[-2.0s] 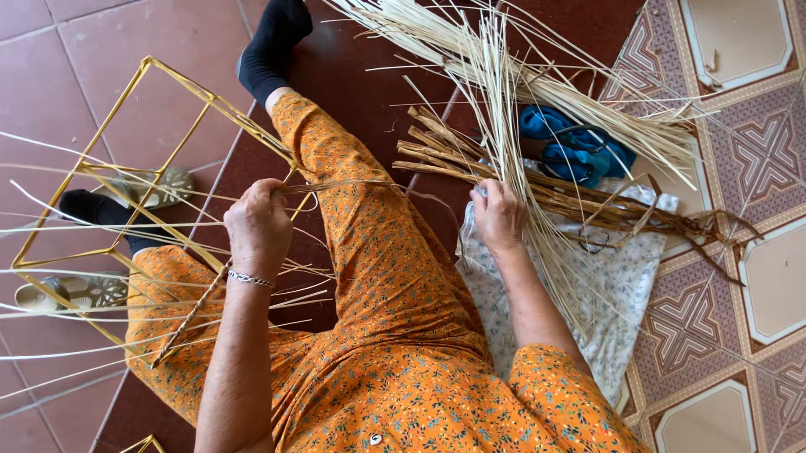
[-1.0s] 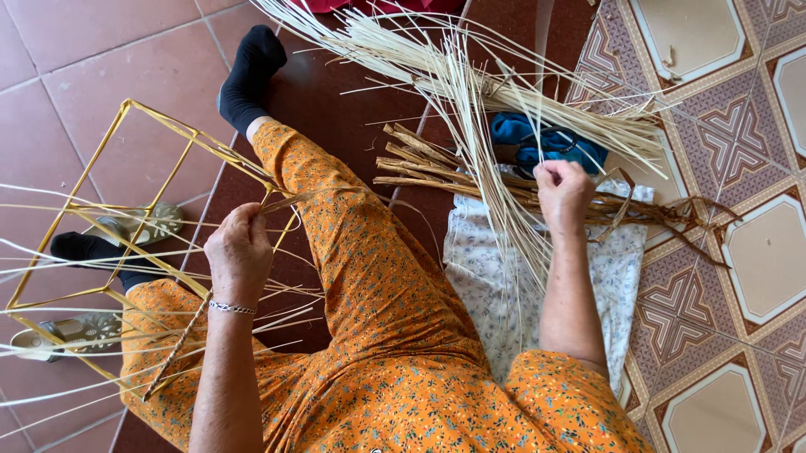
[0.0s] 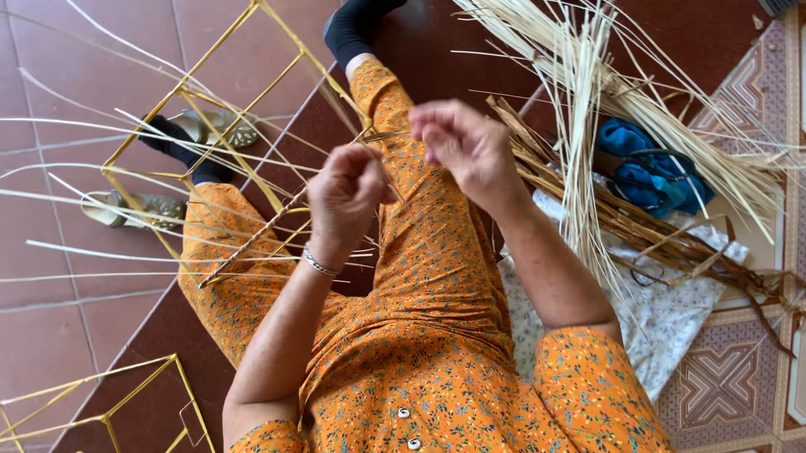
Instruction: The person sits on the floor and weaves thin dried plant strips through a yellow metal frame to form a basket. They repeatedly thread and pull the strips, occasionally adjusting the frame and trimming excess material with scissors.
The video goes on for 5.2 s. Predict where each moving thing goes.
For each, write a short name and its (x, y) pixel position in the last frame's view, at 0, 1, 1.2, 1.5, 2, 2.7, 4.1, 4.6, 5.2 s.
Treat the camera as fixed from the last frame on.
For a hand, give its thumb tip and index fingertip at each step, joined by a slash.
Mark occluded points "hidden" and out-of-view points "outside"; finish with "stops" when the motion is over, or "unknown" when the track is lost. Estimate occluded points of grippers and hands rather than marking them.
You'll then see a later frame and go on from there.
yellow metal basket frame with attached strips: (239, 145) (239, 145) (239, 145) (239, 145) (239, 145) (256, 129) (256, 143) (264, 155) (254, 150)
thin pale plant strip: (346, 120) (293, 125) (289, 120) (281, 154) (270, 100) (295, 69) (269, 70) (253, 78) (217, 95)
brown dried plant strip: (403, 133) (403, 133) (403, 133) (403, 133) (403, 155) (416, 139) (353, 99) (350, 82) (354, 90)
left hand: (375, 160)/(380, 156) (289, 124)/(296, 109) (295, 129)/(301, 118) (268, 139)/(272, 136) (295, 105)/(295, 101) (365, 118)/(366, 118) (377, 146)/(379, 136) (375, 153)/(376, 155) (369, 142)/(367, 143)
right hand: (428, 137)/(418, 127) (410, 230)/(406, 236) (410, 223)/(406, 228) (415, 203)/(408, 199) (398, 159)/(413, 159) (427, 139)/(421, 162) (382, 168)/(380, 156) (371, 168)/(387, 163) (389, 161)/(390, 161)

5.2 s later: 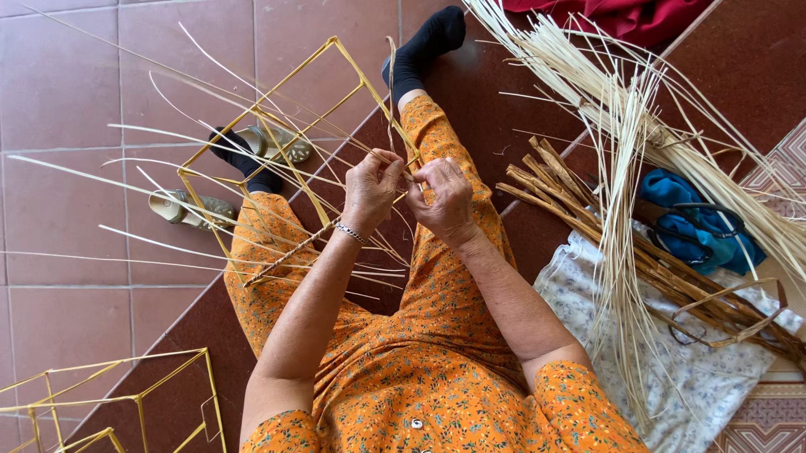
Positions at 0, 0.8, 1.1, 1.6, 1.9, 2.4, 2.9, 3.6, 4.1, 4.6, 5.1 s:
yellow metal basket frame with attached strips: (297, 161) (293, 157) (289, 153) (282, 154) (278, 153) (275, 158) (270, 156) (274, 163) (280, 161) (279, 165) (278, 169)
thin pale plant strip: (271, 111) (292, 112) (313, 104) (302, 100) (317, 97) (304, 88) (295, 82) (313, 94) (324, 103) (306, 64) hidden
brown dried plant strip: (390, 113) (415, 183) (418, 189) (485, 98) (393, 54) (424, 141) (430, 152) (372, 93) (431, 174) (391, 64) (404, 179)
left hand: (401, 161)/(399, 161) (403, 160)/(403, 159) (406, 166)/(407, 152) (412, 168)/(403, 161) (412, 168)/(407, 159) (412, 177)/(415, 173) (411, 168)/(396, 151) (410, 165)/(409, 165) (414, 172)/(407, 154) (414, 170)/(406, 165) (415, 172)/(416, 181)
right hand: (418, 180)/(419, 180) (427, 185)/(425, 177) (427, 196)/(424, 196) (426, 97)/(439, 101) (366, 88)/(376, 89) (426, 134)/(424, 134) (435, 150)/(444, 154) (388, 109)/(389, 109) (436, 171)/(440, 171) (379, 141)/(383, 122) (415, 183)/(417, 179)

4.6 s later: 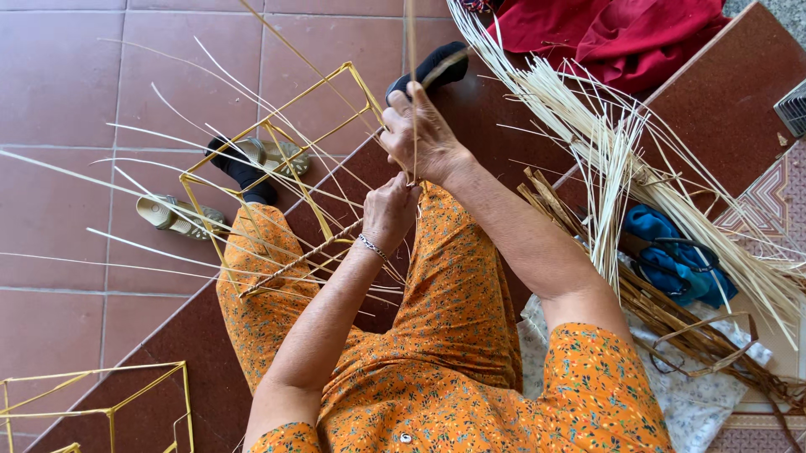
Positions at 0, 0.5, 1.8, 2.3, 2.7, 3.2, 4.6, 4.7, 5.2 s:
yellow metal basket frame with attached strips: (297, 176) (295, 180) (286, 186) (292, 183) (285, 185) (282, 188) (290, 180) (285, 186) (287, 189)
brown dried plant strip: (413, 88) (415, 196) (409, 161) (417, 161) (426, 163) (469, 228) (446, 243) (456, 277) (456, 277)
left hand: (418, 187)/(411, 181) (418, 189)/(418, 197) (409, 179)/(404, 182) (416, 181)/(413, 180) (414, 181)/(409, 187) (409, 181)/(404, 183) (396, 221)/(402, 191) (335, 244)/(333, 224) (224, 281)/(227, 277)
right hand: (387, 157)/(393, 139) (420, 200)/(422, 195) (401, 156)/(400, 160) (410, 166)/(412, 148) (422, 161)/(434, 167) (449, 193)/(447, 210) (450, 258)/(455, 278) (473, 221)/(460, 225) (411, 197)/(406, 185)

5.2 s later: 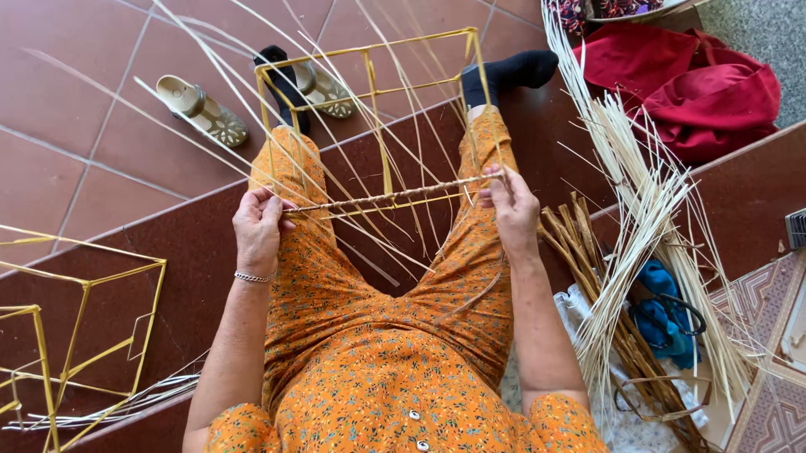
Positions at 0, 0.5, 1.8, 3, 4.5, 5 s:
yellow metal basket frame with attached strips: (378, 126) (394, 125) (363, 130) (384, 146) stops
brown dried plant strip: (499, 264) (499, 264) (499, 264) (502, 293) (493, 292) (381, 229)
black scissors: (652, 308) (652, 308) (676, 284) (581, 317) (578, 309) (554, 308)
left hand: (275, 195)/(278, 193) (280, 193)/(282, 186) (251, 190)/(262, 191) (479, 235)/(485, 242) (470, 246)/(471, 253) (376, 221)/(373, 222)
right hand: (494, 178)/(490, 164) (502, 210)/(501, 190) (667, 292)/(678, 274) (576, 332)/(564, 319) (544, 315)/(566, 332) (541, 320)/(557, 321)

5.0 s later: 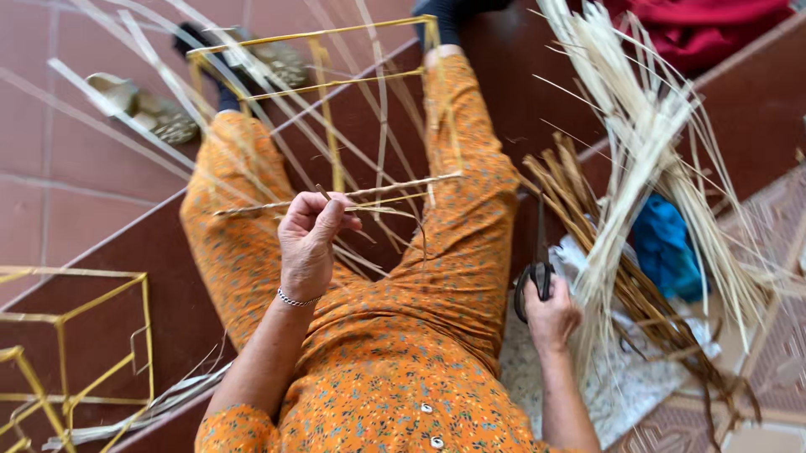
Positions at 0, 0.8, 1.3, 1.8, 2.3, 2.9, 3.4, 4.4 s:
yellow metal basket frame with attached strips: (327, 116) (327, 116) (327, 116) (318, 130) (330, 136) (325, 99) (114, 26) (218, 188)
brown dried plant strip: (343, 211) (524, 129) (447, 121) (410, 140) (391, 148) (467, 138) (421, 165) hidden
black scissors: (539, 264) (494, 330) stops
left hand: (335, 205)/(332, 206) (217, 164)/(174, 150) (268, 120)/(215, 79) (302, 120)/(256, 82) (341, 95)/(325, 91) (330, 29)/(336, 43) outside (313, 151)/(314, 92)
right hand: (529, 277)/(546, 276) (502, 169)/(486, 178) (410, 140)/(421, 106) (377, 147)/(374, 126) (369, 149)/(367, 131) (463, 154)/(458, 141) (445, 238)/(432, 213) (330, 127)/(327, 111)

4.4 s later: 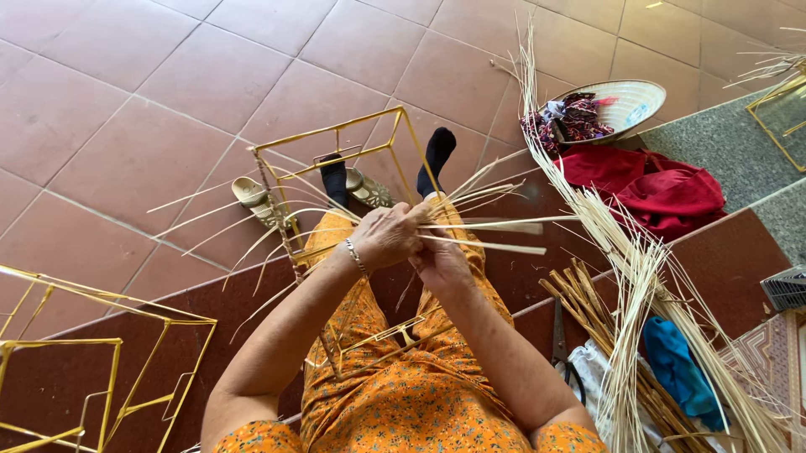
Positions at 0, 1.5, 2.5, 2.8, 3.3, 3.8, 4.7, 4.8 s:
yellow metal basket frame with attached strips: (359, 239) (398, 255) (392, 248) stops
brown dried plant strip: hidden (454, 237) (431, 251) (420, 238) (425, 218) (441, 244) stops
left hand: (416, 233)/(428, 199) (445, 256)/(448, 227) (443, 247)/(440, 240) (425, 227)/(428, 213) (427, 220)/(414, 199) (432, 247)/(436, 219) (439, 261)/(435, 250) (438, 257)/(436, 247)
right hand: (421, 227)/(421, 218) (457, 210)/(457, 206) (443, 286)/(423, 270) (429, 288)/(419, 271) (433, 278)/(431, 269) (447, 233)/(454, 224) (444, 250)/(447, 254) (444, 250)/(446, 253)

